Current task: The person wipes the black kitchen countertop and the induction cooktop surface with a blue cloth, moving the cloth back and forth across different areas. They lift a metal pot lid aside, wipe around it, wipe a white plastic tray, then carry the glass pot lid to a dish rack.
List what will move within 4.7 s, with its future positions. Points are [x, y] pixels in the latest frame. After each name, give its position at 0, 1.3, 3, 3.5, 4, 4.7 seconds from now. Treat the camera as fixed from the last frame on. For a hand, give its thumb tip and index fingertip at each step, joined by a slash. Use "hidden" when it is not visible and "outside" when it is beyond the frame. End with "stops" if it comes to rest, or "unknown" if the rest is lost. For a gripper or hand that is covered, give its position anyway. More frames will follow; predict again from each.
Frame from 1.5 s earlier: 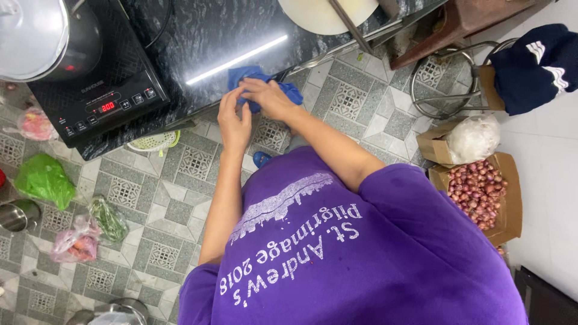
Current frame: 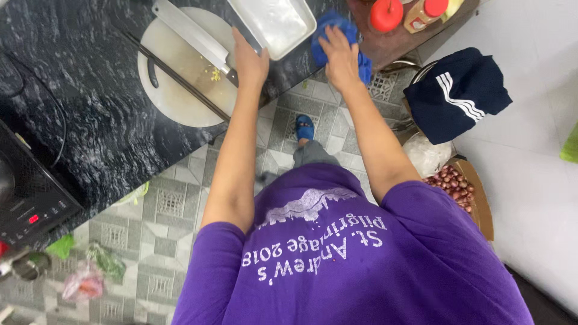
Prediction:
blue cloth: [339, 43] outside [277, 1] [316, 40] [283, 11] [301, 70]
white rectangular tray: [274, 18] [208, 3] [196, 14] [195, 27] [197, 35] [223, 34]
left hand: [270, 35]/[226, 5] [225, 56]/[204, 45] [184, 42]/[161, 26] [182, 52]/[158, 37] [182, 58]/[158, 43] [206, 53]/[185, 37]
right hand: [329, 62]/[316, 32] outside [256, 26]/[228, 11] [318, 53]/[295, 44] [251, 28]/[226, 15] [308, 92]/[283, 83]

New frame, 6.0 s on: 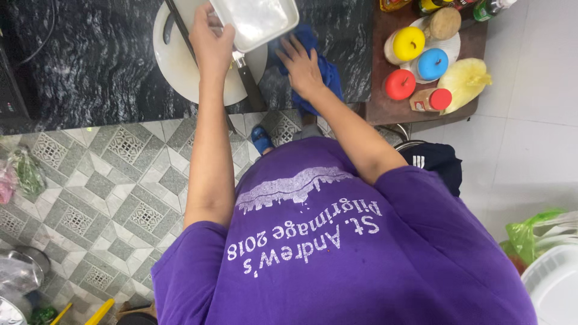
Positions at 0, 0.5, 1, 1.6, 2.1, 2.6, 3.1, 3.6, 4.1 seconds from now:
blue cloth: [312, 65] [327, 12] [356, 8] [364, 84] [355, 86] [317, 87] [311, 92] [312, 94] [314, 87]
white rectangular tray: [256, 11] outside [284, 4] [339, 1] outside stops
left hand: [231, 17]/outside [242, 29]/[225, 4] [265, 33]/[258, 9] [315, 16]/outside outside outside outside outside outside
right hand: [288, 71]/[273, 45] [306, 1]/outside outside [352, 89]/[348, 64] [346, 102]/[337, 75] [312, 109]/[295, 82] [308, 117]/[292, 93] [307, 121]/[292, 95] [308, 111]/[293, 85]

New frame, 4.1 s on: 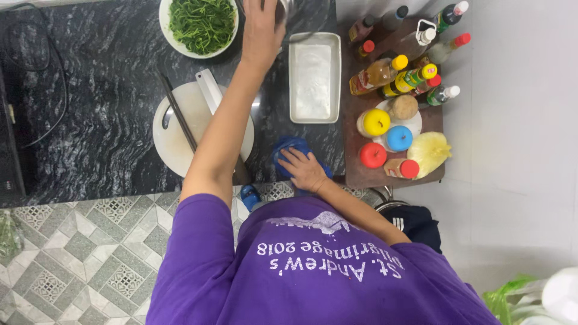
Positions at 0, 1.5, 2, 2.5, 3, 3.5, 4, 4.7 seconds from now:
blue cloth: [296, 159] [298, 150] [286, 160] [275, 145] [297, 131] [296, 149] [271, 145] [206, 194]
glass pot lid: [275, 11] [220, 166] [202, 196] [198, 226] [187, 232] [186, 225] [186, 223] [169, 236]
left hand: [282, 19]/outside [198, 169]/[209, 157] [193, 210]/[183, 202] [207, 230]/[182, 232] [195, 232]/[169, 236] [194, 226]/[169, 228] [193, 224]/[170, 227] [177, 234]/[153, 240]
right hand: [292, 179]/[278, 158] [294, 162]/[273, 142] [289, 173]/[262, 163] [275, 155]/[248, 147] [293, 136]/[274, 129] [301, 161]/[274, 150] [273, 160]/[250, 146] [222, 199]/[193, 193]

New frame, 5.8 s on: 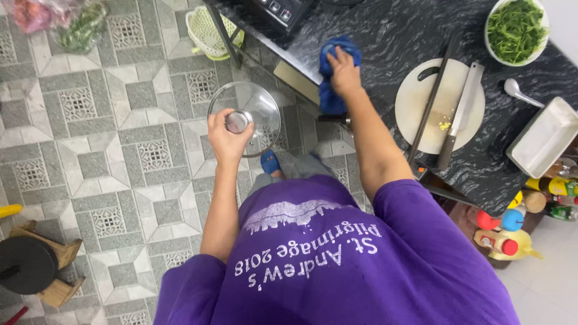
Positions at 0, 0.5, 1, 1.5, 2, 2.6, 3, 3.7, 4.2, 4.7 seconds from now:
blue cloth: [337, 70] [353, 63] [305, 109] [260, 97] [246, 97] [254, 88] [253, 72] stops
glass pot lid: [244, 119] [220, 111] [219, 84] [184, 98] [156, 95] [148, 103] [133, 98] [47, 102] outside outside
left hand: [250, 124]/[233, 111] [227, 115]/[207, 104] [224, 90]/[206, 76] [191, 104]/[169, 92] [164, 100]/[140, 89] [157, 108]/[132, 97] [145, 104]/[117, 92] [49, 106]/[15, 101] outside outside
right hand: [332, 71]/[323, 45] [345, 50]/[338, 21] [308, 115]/[292, 96] [257, 101]/[256, 90] [248, 74]/[252, 72] [247, 40]/[243, 46] [224, 79]/[223, 74] [80, 80]/[77, 81] outside outside

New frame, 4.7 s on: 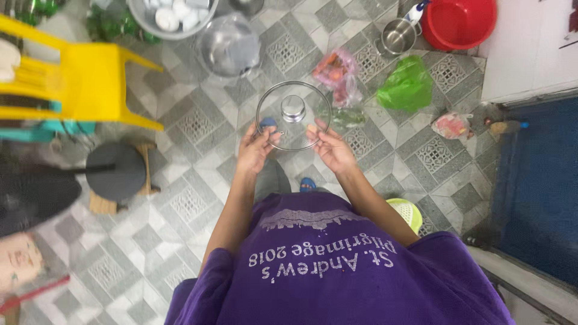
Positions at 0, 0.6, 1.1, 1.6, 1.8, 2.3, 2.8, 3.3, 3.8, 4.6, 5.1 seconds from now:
glass pot lid: [294, 116] [319, 16] outside outside outside outside outside outside outside outside outside
left hand: [267, 128]/[266, 117] [282, 24]/[286, 8] outside outside outside outside outside outside outside outside outside
right hand: [320, 132]/[315, 119] [352, 36]/[347, 26] outside outside outside outside outside outside outside outside outside

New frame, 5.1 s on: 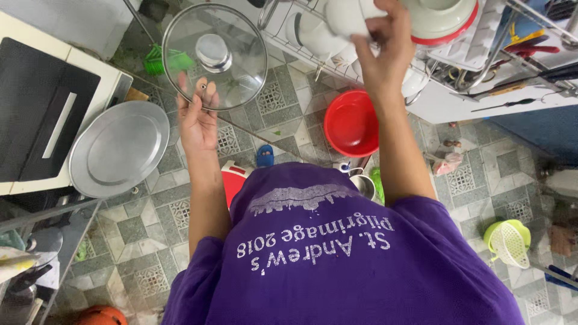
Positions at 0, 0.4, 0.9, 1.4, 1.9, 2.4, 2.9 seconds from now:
glass pot lid: [214, 57] [191, 71] [213, 70] [218, 79] [229, 77] [244, 60] [309, 6]
small white bowl: [350, 16] [288, 77] [281, 20] [287, 17] [289, 22] [289, 17] hidden
left hand: [196, 98]/[182, 77] [176, 111]/[160, 92] [195, 109]/[182, 90] [199, 113]/[189, 95] [207, 108]/[198, 89] [216, 92]/[208, 69] [277, 25]/[273, 1]
right hand: [356, 40]/[381, 9] [302, 77]/[307, 61] [289, 5]/outside [291, 10]/[296, 10] [288, 25]/[286, 35] [295, 60]/[290, 61] [374, 43]/[379, 28]

